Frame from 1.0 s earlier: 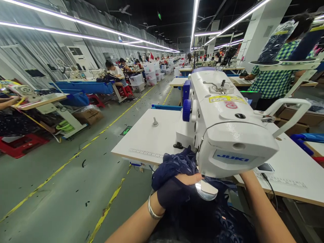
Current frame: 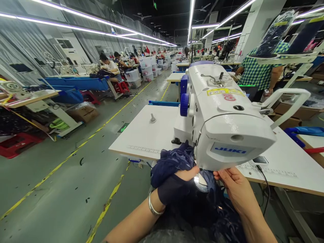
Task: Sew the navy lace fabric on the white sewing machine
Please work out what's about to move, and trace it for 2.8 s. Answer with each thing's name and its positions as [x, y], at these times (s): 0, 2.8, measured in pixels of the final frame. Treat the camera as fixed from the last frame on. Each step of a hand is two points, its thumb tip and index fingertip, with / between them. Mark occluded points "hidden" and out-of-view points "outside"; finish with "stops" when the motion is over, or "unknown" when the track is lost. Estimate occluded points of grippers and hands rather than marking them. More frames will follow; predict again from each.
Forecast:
left hand: [201, 169]/[207, 160] [197, 168]/[195, 153]

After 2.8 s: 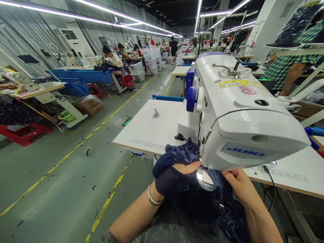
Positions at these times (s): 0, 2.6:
left hand: [201, 166]/[200, 151] [193, 169]/[191, 173]
right hand: [220, 168]/[216, 164] [236, 190]/[239, 193]

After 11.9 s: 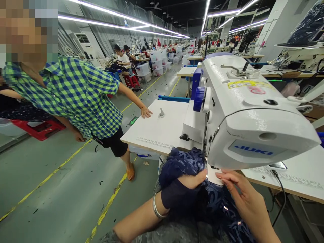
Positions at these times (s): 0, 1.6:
right hand: [224, 181]/[220, 176] [229, 176]/[226, 172]

